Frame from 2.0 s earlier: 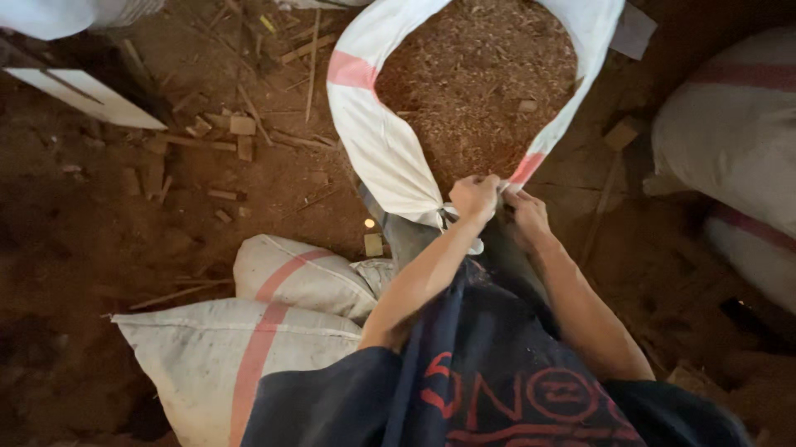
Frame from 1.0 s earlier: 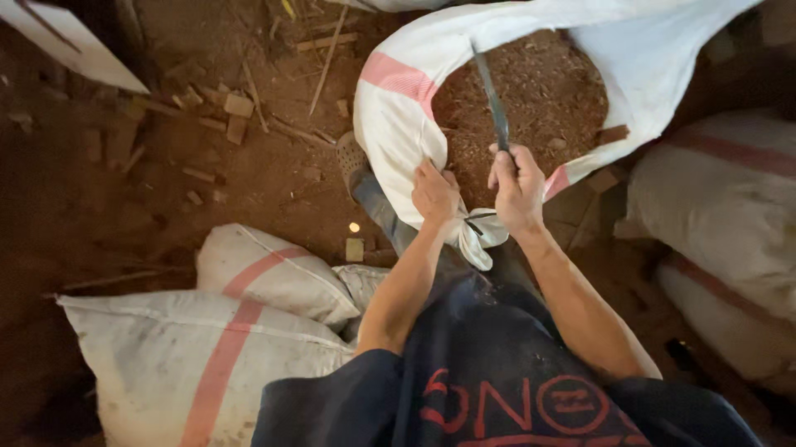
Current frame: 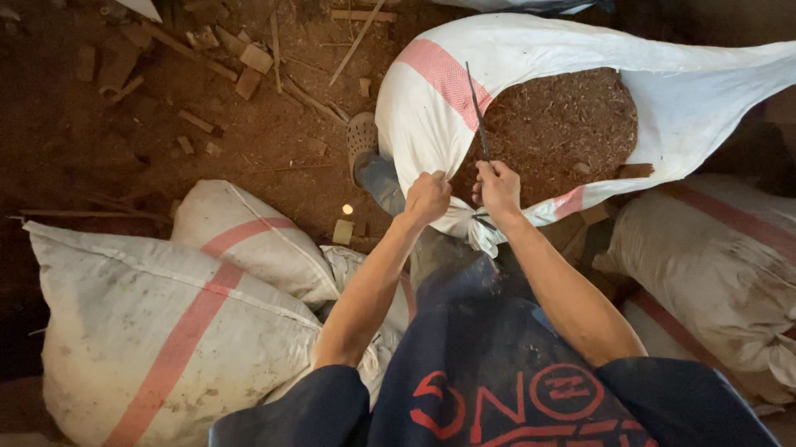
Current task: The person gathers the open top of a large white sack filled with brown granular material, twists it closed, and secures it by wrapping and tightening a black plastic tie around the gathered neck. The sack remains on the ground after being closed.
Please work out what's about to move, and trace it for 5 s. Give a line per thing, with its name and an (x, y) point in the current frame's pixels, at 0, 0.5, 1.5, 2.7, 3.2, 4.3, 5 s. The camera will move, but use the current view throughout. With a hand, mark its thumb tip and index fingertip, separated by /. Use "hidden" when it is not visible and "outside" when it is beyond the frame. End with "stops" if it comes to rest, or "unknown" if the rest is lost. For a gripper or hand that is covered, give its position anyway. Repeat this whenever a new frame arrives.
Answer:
white sack of brown granules: (529, 124) (531, 119) (532, 121) (530, 115) (527, 121) (530, 102) (530, 116)
black plastic tie: (479, 122) (511, 126) (471, 178) (448, 172) (483, 109) outside (602, 170)
left hand: (445, 180)/(444, 181) (445, 175)/(452, 172) (475, 192)/(470, 172) (438, 178)/(435, 184) (477, 137)/(473, 138) (495, 214)/(468, 168) (483, 183)/(466, 163)
right hand: (481, 163)/(478, 173) (501, 164)/(498, 166) (472, 167)/(462, 172) (468, 156)/(467, 162) (480, 166)/(480, 149) outside (625, 208)/(632, 228)

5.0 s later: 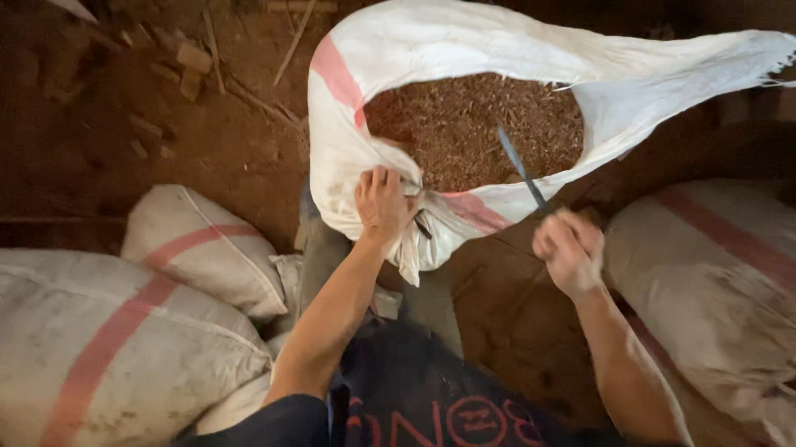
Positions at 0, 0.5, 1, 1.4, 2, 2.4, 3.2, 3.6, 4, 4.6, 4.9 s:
white sack of brown granules: (460, 124) (473, 112) (443, 111) (438, 106) (445, 106) (447, 115) (455, 119) (463, 114) (465, 116) (467, 124) (480, 122)
black plastic tie: (529, 183) (614, 183) (556, 219) (559, 195) (550, 192) (536, 176) (533, 176) (519, 188) (491, 208) (471, 196) (495, 113)
left hand: (421, 198)/(398, 181) (453, 199)/(431, 171) (480, 196)/(471, 167) (481, 166)/(468, 186) (499, 185)/(476, 203) (500, 190)/(481, 214) (501, 188)/(496, 198) (514, 195)/(500, 201) (519, 208)/(502, 213) (466, 149)/(463, 147) (469, 142)/(464, 140)
right hand: (555, 223)/(563, 245) (603, 205)/(594, 225) (572, 202)/(565, 213) (561, 195)/(552, 205) (547, 199)/(538, 207) (525, 201)/(514, 203) (513, 203)/(508, 204) (502, 194)/(492, 184) (500, 208)/(490, 200) (520, 211)/(520, 194) (495, 175)/(498, 161)

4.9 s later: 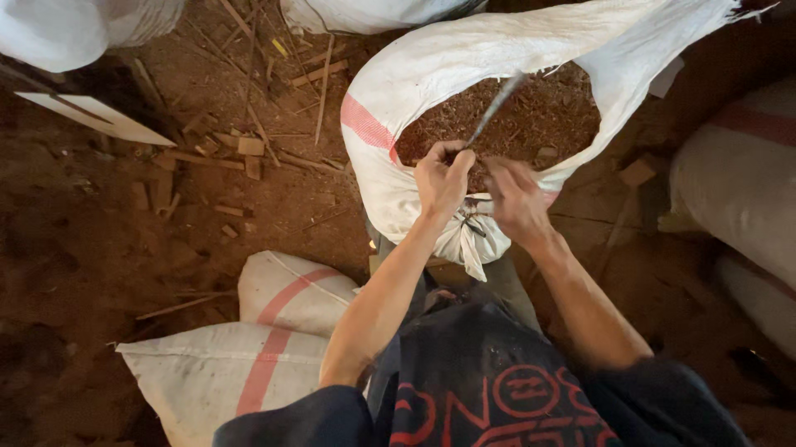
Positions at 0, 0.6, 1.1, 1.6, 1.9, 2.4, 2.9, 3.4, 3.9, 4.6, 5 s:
black plastic tie: (488, 118) (458, 180) (425, 134) (439, 90) (441, 111) (425, 122) (451, 166) (465, 168) (409, 179) (434, 164) (436, 159)
left hand: (465, 152)/(463, 149) (427, 159)/(393, 162) (427, 169)/(429, 169) (424, 161)/(423, 163) (426, 165)/(426, 166) (425, 172)/(428, 174) (441, 176)/(439, 169) (471, 178)/(470, 167) (426, 171)/(426, 167) (428, 158)/(427, 155) (436, 161)/(433, 152)
right hand: (496, 179)/(496, 166) (473, 170)/(485, 179) (435, 142)/(435, 157) (444, 136)/(439, 153) (448, 149)/(444, 164) (444, 155)/(448, 151) (448, 155)/(450, 154) (450, 151)/(444, 164) (442, 172)/(436, 175) (438, 156)/(437, 156) (449, 152)/(440, 151)

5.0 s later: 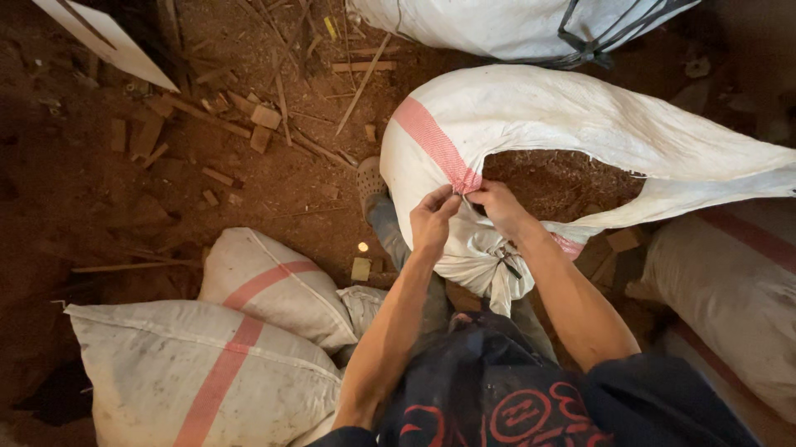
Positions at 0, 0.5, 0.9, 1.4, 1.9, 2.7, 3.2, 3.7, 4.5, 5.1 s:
white sack of brown granules: (510, 171) (508, 169) (508, 173) (505, 176) (514, 165) (494, 180) (498, 189) (508, 171) (512, 169) (495, 159)
black plastic tie: (455, 195) (457, 197) (452, 204) (451, 190) (425, 184) (443, 126) (447, 96) (552, 189) (525, 156) (428, 146)
left hand: (456, 197)/(452, 187) (457, 203)/(453, 189) (446, 201)/(447, 203) (442, 200)/(437, 194) (438, 186)/(430, 169) (490, 249)/(481, 220) (513, 257)/(510, 237) (519, 218)/(481, 176) (505, 193)/(486, 161) (448, 171)/(447, 184)
right hand: (470, 192)/(459, 188) (467, 194)/(453, 189) (464, 206)/(459, 201) (469, 184)/(468, 182) (497, 169)/(495, 160) (457, 150)/(449, 161) (464, 121)/(456, 136) (563, 204)/(564, 222) (529, 181)/(528, 197) (505, 180)/(515, 159)

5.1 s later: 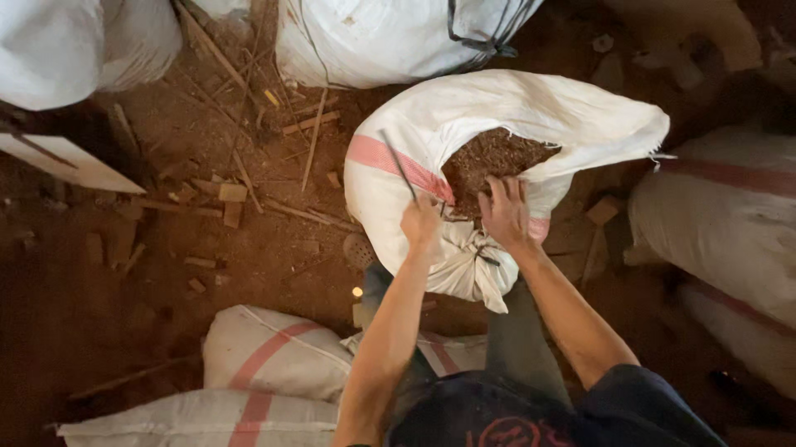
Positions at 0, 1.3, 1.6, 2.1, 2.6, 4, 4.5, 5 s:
white sack of brown granules: (466, 174) (459, 198) (463, 184) (466, 188) (464, 179) (475, 185) (452, 189) (444, 183)
black plastic tie: (402, 171) (463, 192) (456, 197) (456, 193) (457, 192) (570, 213) (565, 196) (537, 209)
left hand: (426, 193)/(429, 206) (461, 215)/(457, 218) (441, 222)/(438, 230) (442, 213)/(436, 222) (492, 238)/(434, 205) (494, 203)/(480, 184) (489, 176)/(471, 174) (503, 196)/(489, 192)
right hand: (481, 193)/(486, 171) (469, 190)/(476, 170) (466, 185)/(469, 167) (453, 232)/(447, 210) (461, 183)/(464, 197) (543, 225)/(532, 229) (524, 222)/(513, 222) (520, 215)/(512, 214)

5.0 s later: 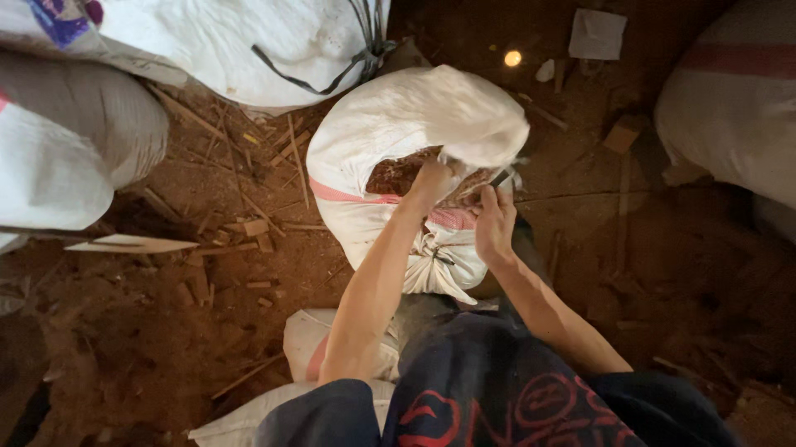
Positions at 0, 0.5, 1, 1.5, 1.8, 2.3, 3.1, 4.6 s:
white sack of brown granules: (410, 176) (410, 173) (410, 179) (410, 175) (411, 175) (414, 172) (419, 165) (440, 170)
black plastic tie: (500, 179) (501, 178) (480, 177) (481, 198) (489, 202) (472, 198) (447, 183) (438, 163)
left hand: (469, 173)/(459, 172) (466, 169)/(471, 188) (468, 177)/(473, 186) (475, 190)/(472, 185) (478, 210)/(481, 190) (464, 178)/(466, 172) (438, 169)/(433, 159) (434, 167)/(410, 160)
right hand: (485, 189)/(477, 190) (484, 187)/(475, 187) (478, 185)/(477, 186) (479, 187)/(471, 188) (480, 194)/(475, 183) (483, 192)/(474, 184) (498, 182)/(495, 171) (441, 178)/(440, 189)

